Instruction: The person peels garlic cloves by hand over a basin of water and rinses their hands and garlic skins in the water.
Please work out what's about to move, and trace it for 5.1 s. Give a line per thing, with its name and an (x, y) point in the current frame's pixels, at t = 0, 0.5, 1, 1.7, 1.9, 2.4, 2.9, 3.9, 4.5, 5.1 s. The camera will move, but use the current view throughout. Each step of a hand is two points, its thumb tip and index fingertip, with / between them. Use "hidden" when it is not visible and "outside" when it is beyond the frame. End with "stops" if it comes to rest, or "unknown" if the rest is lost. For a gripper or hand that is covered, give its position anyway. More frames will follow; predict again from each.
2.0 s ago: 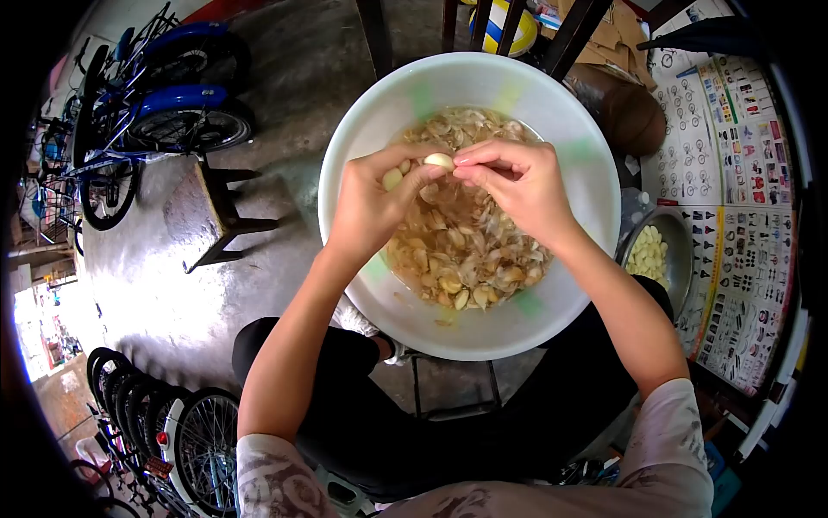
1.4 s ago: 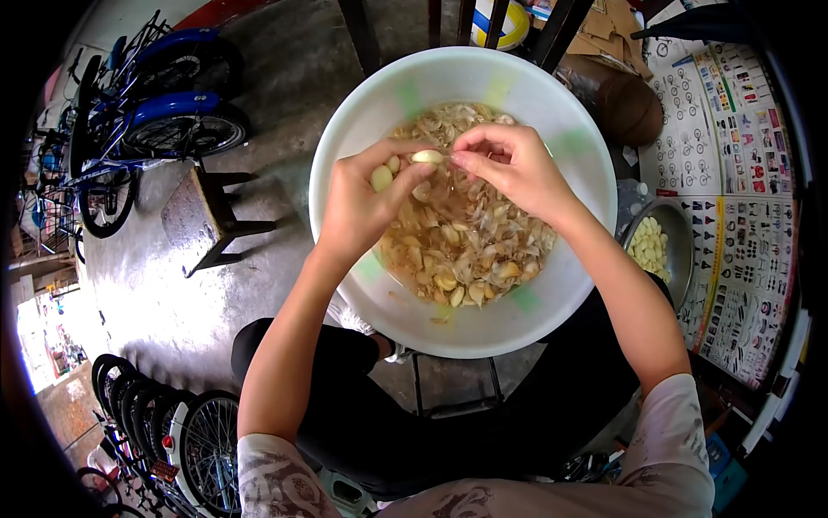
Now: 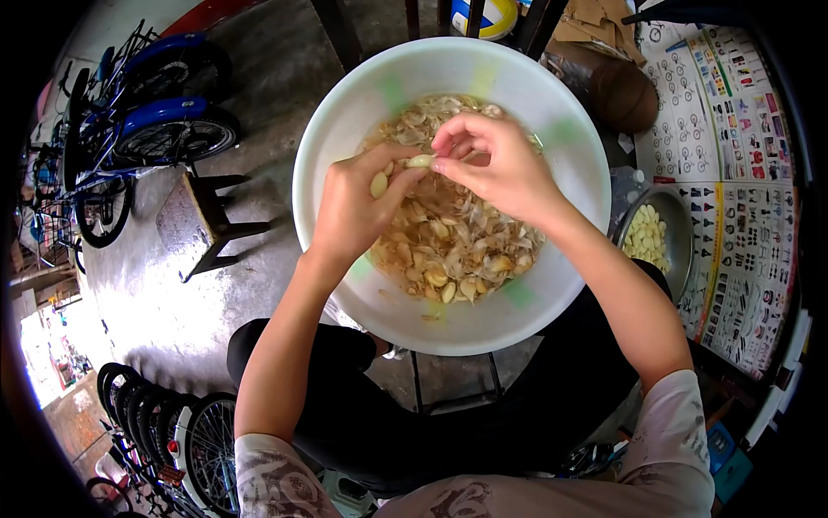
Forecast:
handful of peeled garlic cloves: (380, 181) (377, 168) (389, 176) (349, 154) (325, 137) (316, 130) (328, 134) (374, 162) (370, 166) (355, 156)
plump garlic clove: hidden hidden hidden hidden hidden hidden hidden (441, 156) (429, 166) (424, 166)
left hand: (417, 172)/(413, 157) (420, 159)/(414, 151) (434, 179)/(425, 164) (360, 125)/(365, 140) (331, 108)/(336, 119) (321, 103)/(333, 106) (330, 109)/(348, 99) (415, 158)/(410, 148) (416, 160)/(420, 154) (396, 138)/(394, 144)
right hand: (437, 162)/(439, 152) (435, 160)/(432, 157) (445, 141)/(440, 141) (450, 176)/(446, 178) (474, 161)/(466, 156) (420, 230)/(425, 215) (449, 230)/(440, 221) (450, 154)/(429, 134) (441, 164)/(431, 148) (436, 173)/(419, 150)

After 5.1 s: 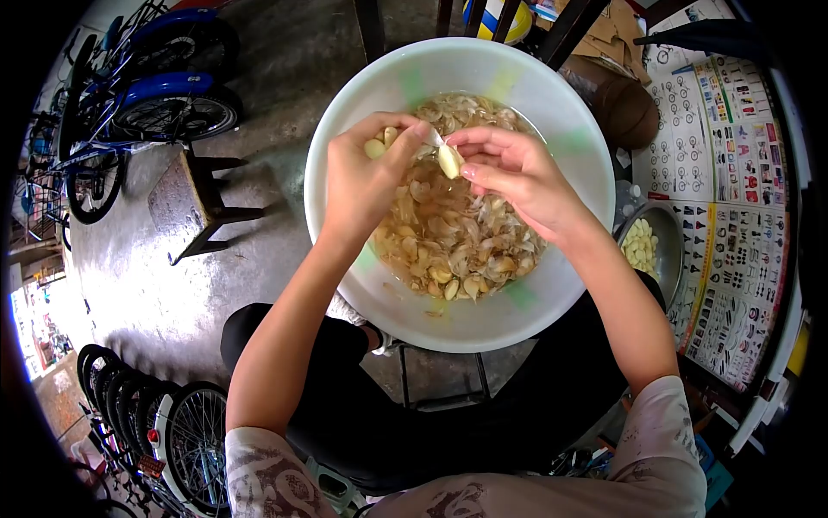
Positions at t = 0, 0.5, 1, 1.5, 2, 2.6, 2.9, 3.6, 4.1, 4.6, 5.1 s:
handful of peeled garlic cloves: (379, 144) (405, 166) (410, 172) (419, 167) (429, 163) (380, 143) (393, 151) (415, 201) (414, 172) (417, 181) (406, 170)
plump garlic clove: (449, 161) (448, 145) (452, 150) (451, 147) (453, 151) (428, 123) (443, 132) (455, 158) (461, 150) (455, 172) (456, 166)
left hand: (424, 130)/(418, 137) (457, 153)/(442, 150) (447, 156)/(436, 152) (460, 161)/(444, 142) (441, 169)/(447, 138) (421, 128)/(425, 126) (426, 131)/(439, 143) (440, 145)/(456, 166) (458, 165)/(459, 156) (461, 186)/(449, 167) (451, 167)/(444, 162)
right hand: (462, 169)/(445, 144) (464, 164)/(459, 140) (459, 164)/(458, 140) (468, 154)/(460, 140) (466, 160)/(458, 154) (474, 162)/(468, 164) (477, 147)/(461, 140) (467, 166)/(476, 157) (478, 148)/(483, 148) (468, 174)/(466, 163) (470, 168)/(474, 161)

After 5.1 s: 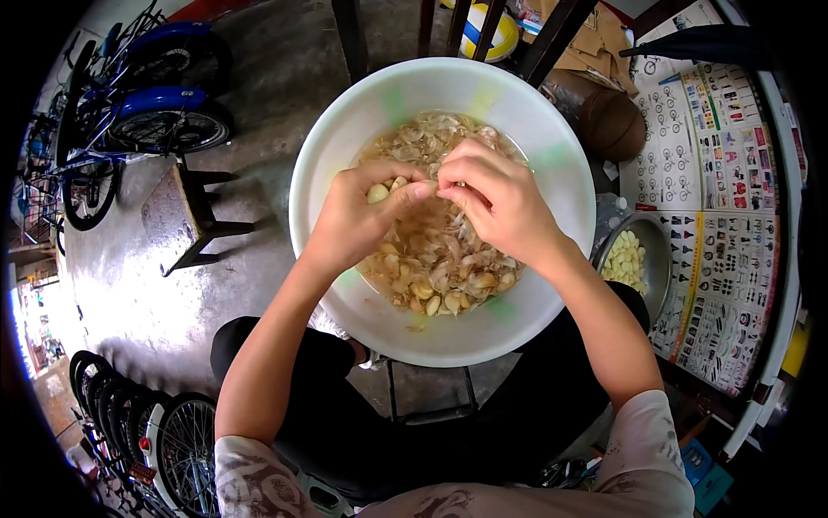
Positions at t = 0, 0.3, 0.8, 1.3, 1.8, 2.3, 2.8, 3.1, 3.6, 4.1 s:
handful of peeled garlic cloves: (383, 190) (380, 191) (371, 206) (373, 195) (376, 191) (395, 200) (390, 182) (383, 194) (384, 197) (396, 203)
plump garlic clove: (431, 186) (427, 182) (392, 147) (409, 154) (416, 163) (429, 167) (426, 161) (422, 181) (433, 181) (434, 183)
left hand: (426, 187)/(421, 182) (427, 190)/(428, 187) (381, 143)/(398, 156) (395, 162)/(408, 166) (412, 178)/(407, 166) (421, 184)/(418, 167) (413, 173)/(420, 185) (417, 181)/(419, 195) (424, 184)/(425, 194) (432, 196)/(428, 179)
right hand: (444, 188)/(448, 182) (443, 185)/(449, 179) (436, 205)/(444, 196) (430, 216)/(434, 198) (426, 168)/(428, 163) (440, 172)/(437, 176) (440, 174)/(440, 153) (437, 186)/(431, 174) (453, 183)/(451, 169) (449, 190)/(450, 182)

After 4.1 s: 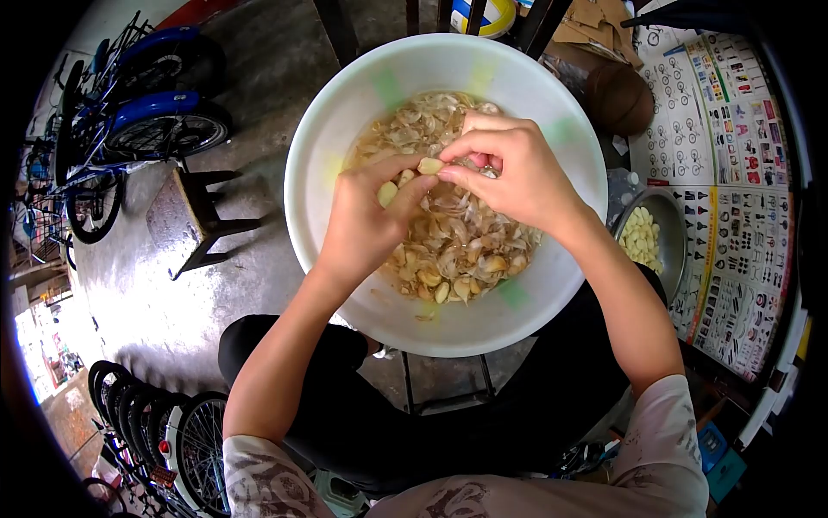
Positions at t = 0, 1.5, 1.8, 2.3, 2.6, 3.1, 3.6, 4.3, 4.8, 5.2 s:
handful of peeled garlic cloves: (392, 189) (380, 198) (389, 201) (404, 198) (411, 193) (414, 194) (402, 169) (342, 164) (331, 162) (383, 162)
plump garlic clove: (431, 166) (408, 154) (422, 161) (446, 196) (451, 194) (455, 196) (431, 164) (351, 132) (343, 133) hidden
left hand: (430, 179)/(425, 162) (400, 158)/(418, 157) (409, 161)/(422, 169) (435, 192)/(447, 201) (440, 190)/(455, 206) (444, 191)/(460, 201) (418, 166)/(446, 170) (350, 126)/(357, 141) (338, 119)/(350, 139) (389, 148)/(408, 141)
right hand: (447, 171)/(448, 163) (452, 183)/(456, 178) (436, 178)/(428, 154) (449, 173)/(443, 172) (463, 183)/(451, 181) (464, 204)/(456, 185) (465, 216)/(460, 208) (476, 198)/(459, 189) (446, 170)/(431, 170) (461, 153)/(449, 147)

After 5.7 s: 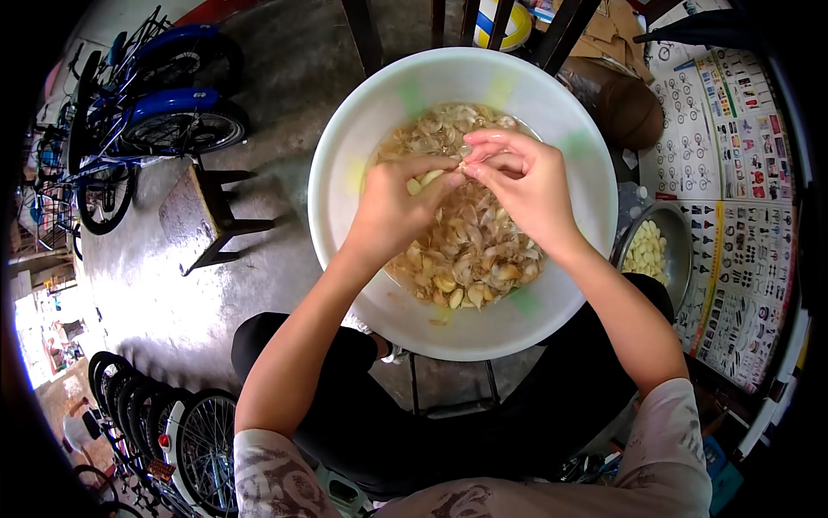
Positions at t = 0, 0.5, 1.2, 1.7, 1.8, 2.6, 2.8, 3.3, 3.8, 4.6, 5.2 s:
handful of peeled garlic cloves: (420, 183) (412, 181) (412, 188) (405, 198) (406, 198) (395, 212) (404, 210) (417, 200) (421, 207) (406, 215) (410, 211)
small garlic clove: (463, 166) (452, 170) (429, 178) (440, 182) (443, 181) (411, 161) (421, 166) (457, 185) (464, 191) (420, 199) (446, 186)
left hand: (458, 181)/(455, 170) (454, 181)/(446, 177) (441, 186)/(454, 168) (443, 187)/(448, 186) (444, 188)/(449, 183) (405, 163)/(426, 163) (415, 171)/(437, 172) (462, 194)/(453, 188) (465, 206)/(456, 188) (439, 189)/(445, 186) (430, 177)/(447, 184)
right hand: (471, 166)/(466, 142) (467, 167)/(458, 149) (454, 182)/(450, 176) (452, 193)/(448, 186) (454, 193)/(450, 189) (464, 194)/(455, 189) (487, 193)/(463, 187) (477, 186)/(468, 166) (479, 183)/(473, 176) (461, 199)/(462, 158) (475, 180)/(470, 152)

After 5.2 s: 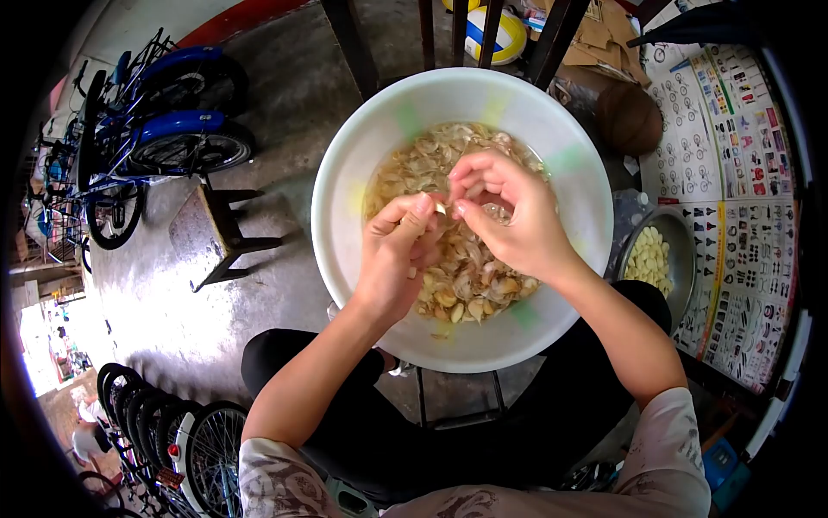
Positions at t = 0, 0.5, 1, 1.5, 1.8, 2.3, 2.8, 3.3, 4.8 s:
handful of peeled garlic cloves: (406, 232) (409, 229) (413, 218) (410, 228) (408, 225) (392, 226) (371, 228) (387, 190) (370, 194)
small garlic clove: (439, 207) (450, 198) (432, 192) (455, 210) (453, 202) (449, 198) (416, 209) (438, 166) hidden
left hand: (423, 200)/(440, 205) (447, 205)/(446, 196) (427, 199)/(437, 198) (453, 220)/(449, 212) (448, 211)/(449, 206) (433, 196)/(443, 214) (418, 223)/(408, 213) (433, 181)/(425, 173) (419, 172)/(432, 185)
right hand: (464, 202)/(458, 174) (465, 201)/(456, 191) (461, 214)/(452, 203) (467, 205)/(465, 202) (470, 198)/(476, 196) (468, 208)/(469, 212) (426, 217)/(418, 206) (450, 166)/(440, 162) (457, 173)/(457, 166)

